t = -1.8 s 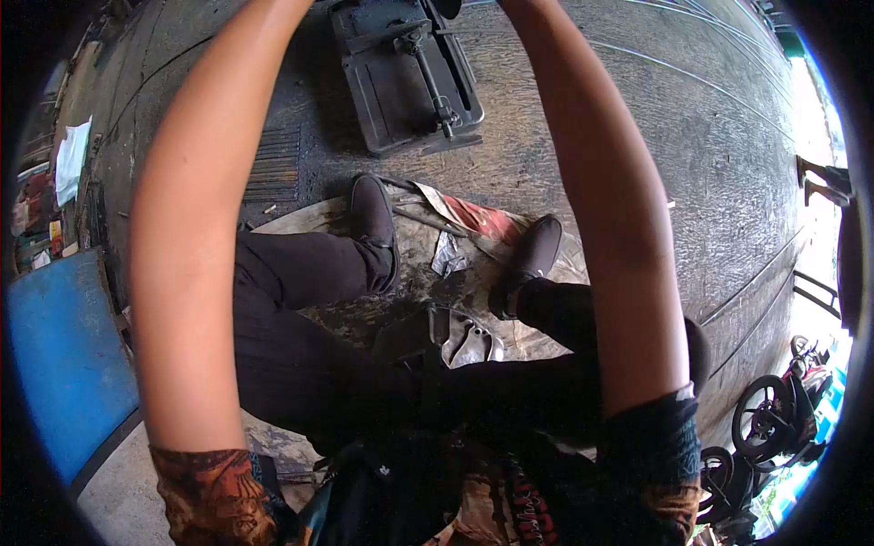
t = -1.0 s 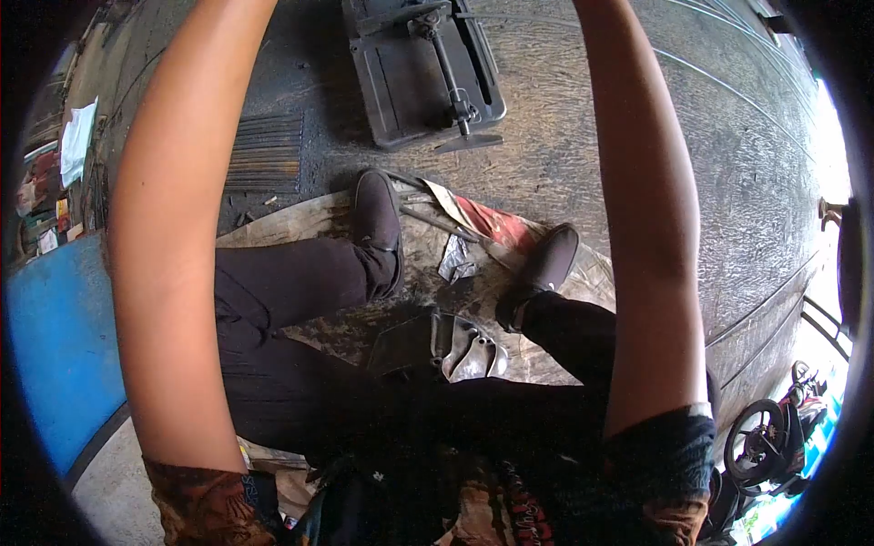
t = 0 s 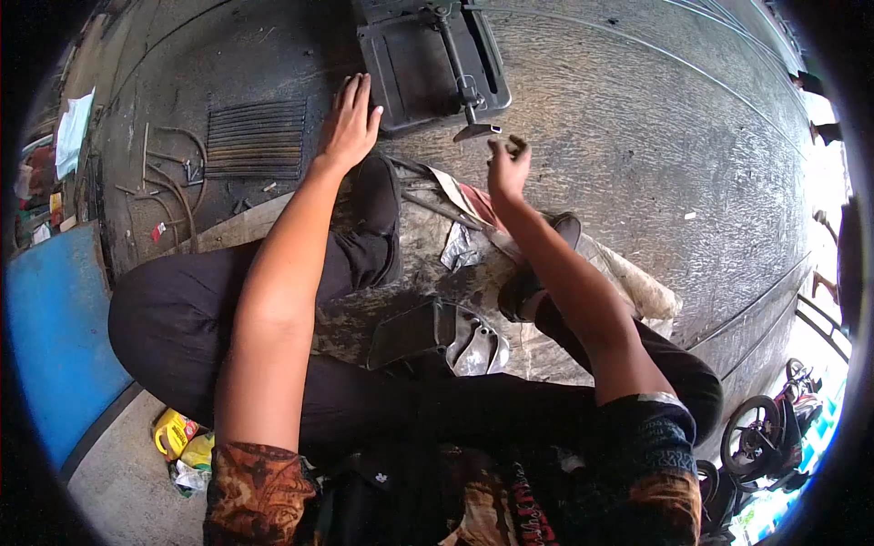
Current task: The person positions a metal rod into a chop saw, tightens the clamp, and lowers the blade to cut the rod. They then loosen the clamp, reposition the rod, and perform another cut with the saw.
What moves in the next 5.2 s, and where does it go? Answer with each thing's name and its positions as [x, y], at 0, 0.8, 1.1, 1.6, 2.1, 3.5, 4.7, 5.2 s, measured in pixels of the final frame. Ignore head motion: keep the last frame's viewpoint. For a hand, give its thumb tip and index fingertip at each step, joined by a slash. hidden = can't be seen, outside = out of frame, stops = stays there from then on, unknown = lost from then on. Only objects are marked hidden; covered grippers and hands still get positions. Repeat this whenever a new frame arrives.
long steel rod: [615, 30] [615, 30] [615, 30] [633, 26] [622, 20] [623, 30] stops
left hand: [378, 105]/[365, 74] [467, 66]/[465, 40] [523, 41]/[523, 20] [532, 18]/[536, 14] [537, 14]/[536, 16] [501, 17]/[497, 20] [497, 19]/[494, 19] [512, 35]/[508, 17]
right hand: [487, 143]/[504, 136] [538, 64]/[537, 53] [567, 35]/[567, 31] [571, 25]/[571, 14] [571, 20]/[571, 15] [558, 28]/[563, 35] [529, 21]/[525, 22] [572, 26]/[571, 34]

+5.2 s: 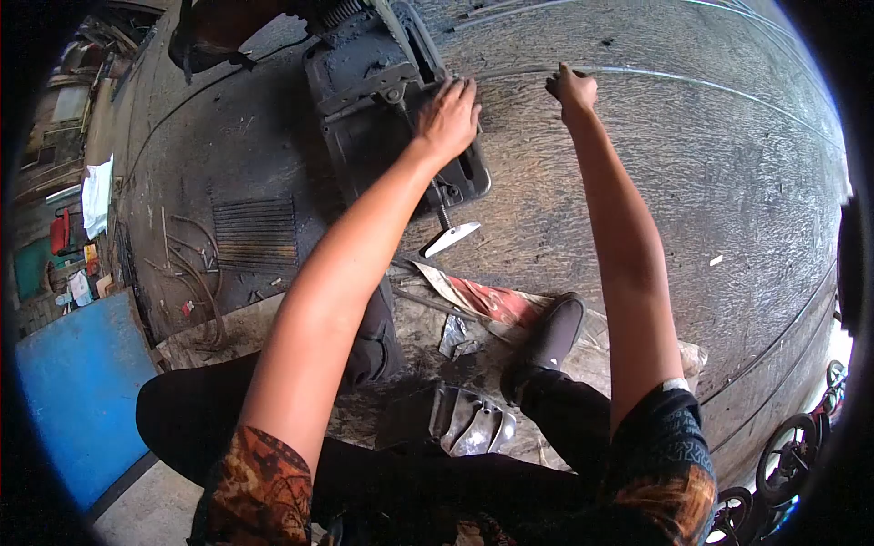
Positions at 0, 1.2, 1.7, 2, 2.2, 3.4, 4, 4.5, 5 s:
saw clamp screw with T-handle: [451, 239] [451, 239] [451, 239] [451, 239] [451, 239] [453, 223] [460, 214] [450, 204] [437, 239]
left hand: [479, 104]/[472, 79] [477, 81]/[477, 79] [466, 81]/[463, 83] [461, 89]/[465, 78] [459, 108]/[468, 81] [421, 284]/[413, 249] [430, 267]/[430, 242] [399, 284]/[390, 250] [393, 296]/[390, 261]
right hand: [557, 64]/[559, 73] [531, 59]/[528, 68] [507, 69]/[508, 76] [493, 67]/[498, 80] [481, 84]/[488, 58] [462, 239]/[461, 240] [445, 221]/[437, 224] [446, 213]/[448, 219] [417, 288]/[433, 249]

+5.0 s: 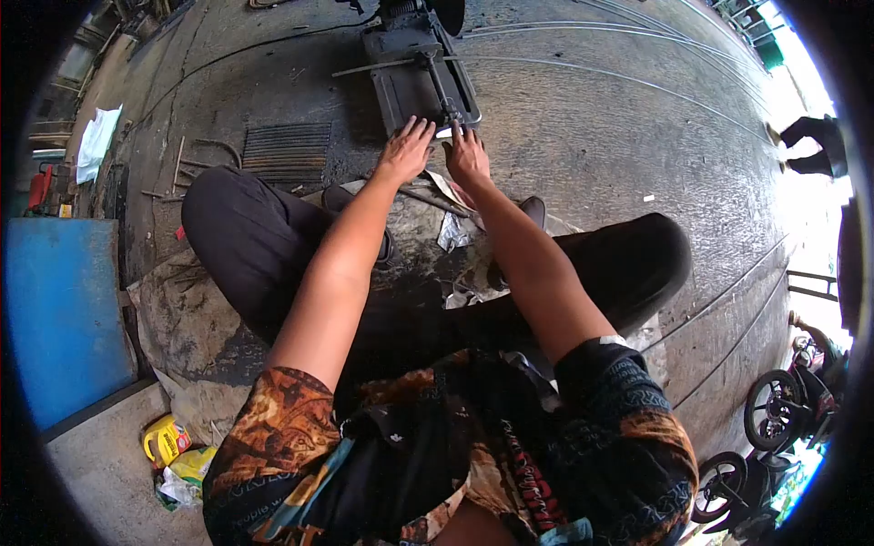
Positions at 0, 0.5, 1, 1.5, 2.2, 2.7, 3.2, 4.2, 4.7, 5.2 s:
short steel rod piece: [434, 202] [434, 202] [417, 195] [411, 186] [409, 158] [416, 103] [398, 50] [395, 54] [391, 56] [384, 63]
left hand: [427, 149]/[431, 123] [404, 167]/[402, 140] [400, 178]/[400, 157] [390, 191]/[399, 185] [394, 161]/[397, 156] [396, 104]/[395, 104] [382, 65]/[383, 62] [372, 71]/[377, 57] [377, 77]/[373, 61] [353, 78]/[350, 86]
right hand: [444, 145]/[457, 121] [435, 164]/[441, 144] [431, 188]/[430, 187] [425, 194]/[428, 196] [427, 166]/[425, 156] [432, 108]/[430, 104] [417, 64]/[412, 58] [404, 64]/[399, 61] stops

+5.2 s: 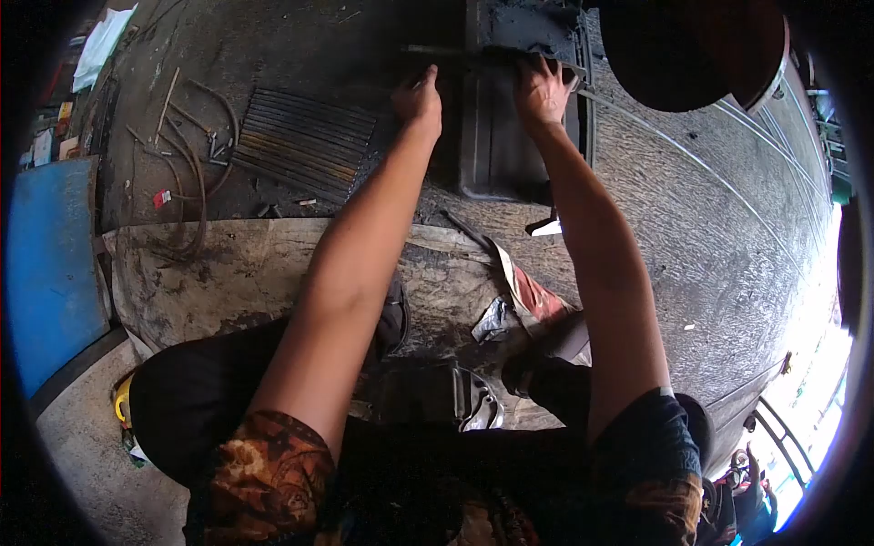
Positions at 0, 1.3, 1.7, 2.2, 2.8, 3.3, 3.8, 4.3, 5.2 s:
short steel rod piece: [489, 55] [484, 54] [484, 53] [486, 53] [497, 63] [497, 63] [512, 60] [516, 56] [523, 54]
left hand: [435, 67]/[426, 74] [476, 94]/[457, 53] [480, 89]/[458, 50] [481, 89]/[460, 52] [485, 123]/[468, 80] [491, 137]/[479, 95] [523, 76]/[527, 68] [528, 70]/[523, 69] [531, 71]/[530, 68]
right hand: [519, 76]/[517, 60] [511, 77]/[511, 55] [511, 69]/[511, 56] [508, 75]/[511, 54] [509, 118]/[517, 93] [583, 141]/[584, 136] [609, 108]/[604, 112] [611, 100]/[611, 113] [599, 93]/[595, 106]

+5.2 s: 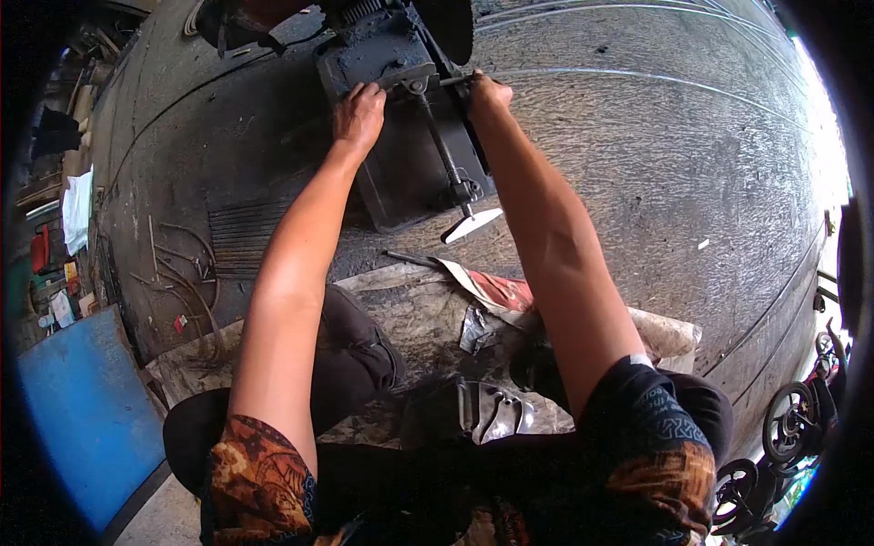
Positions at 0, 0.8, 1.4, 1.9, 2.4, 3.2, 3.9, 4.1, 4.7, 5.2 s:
long steel rod: [580, 71] [581, 67] [578, 68] [577, 68] [583, 69] [596, 60] stops
short steel rod piece: [369, 86] [371, 90] [369, 87] [366, 93] [355, 105] [343, 111] [351, 104] [353, 103] stops
left hand: [380, 97]/[380, 95] [383, 100]/[384, 93] [379, 102]/[385, 93] [382, 100]/[388, 92] [367, 130]/[353, 112] [329, 150]/[306, 135] [338, 148]/[307, 126] stops
right hand: [471, 70]/[479, 82] [471, 74]/[476, 84] [462, 84]/[472, 80] [464, 85]/[468, 78] [445, 84]/[454, 73] [335, 114]/[326, 107] [329, 118]/[327, 109] [330, 116]/[329, 109] [333, 114]/[329, 107] [342, 124]/[325, 104]

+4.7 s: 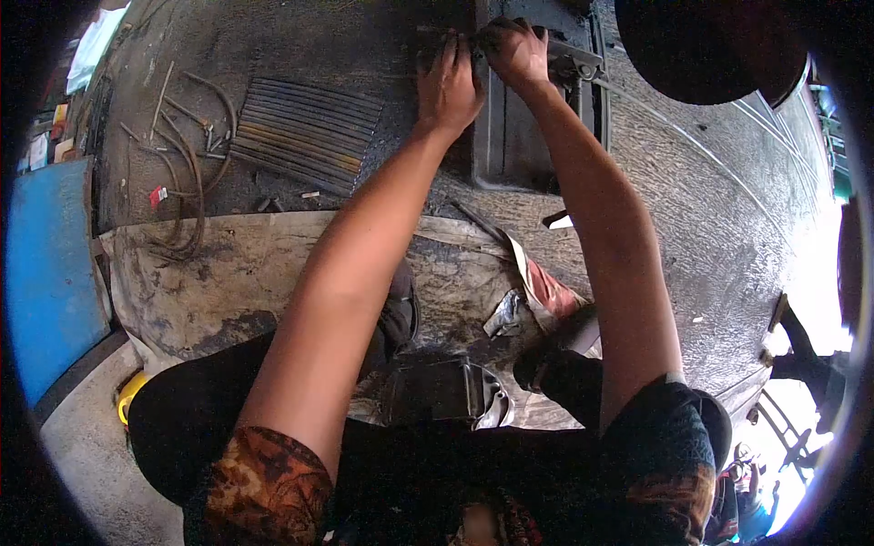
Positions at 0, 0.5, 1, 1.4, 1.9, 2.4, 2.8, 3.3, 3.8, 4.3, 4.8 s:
red chop saw head with blade: [702, 41] [702, 41] [702, 41] [702, 41] [702, 41] [740, 31] [739, 27] [738, 71] [725, 81] [716, 88] [704, 89]
left hand: [475, 77]/[462, 36] [469, 79]/[467, 40] [458, 99]/[455, 61] [460, 103]/[458, 64] [512, 117]/[522, 66] unknown
right hand: [484, 41]/[483, 31] [491, 56]/[491, 27] [491, 79]/[503, 47] [494, 78]/[509, 47] [589, 137]/[601, 111] unknown

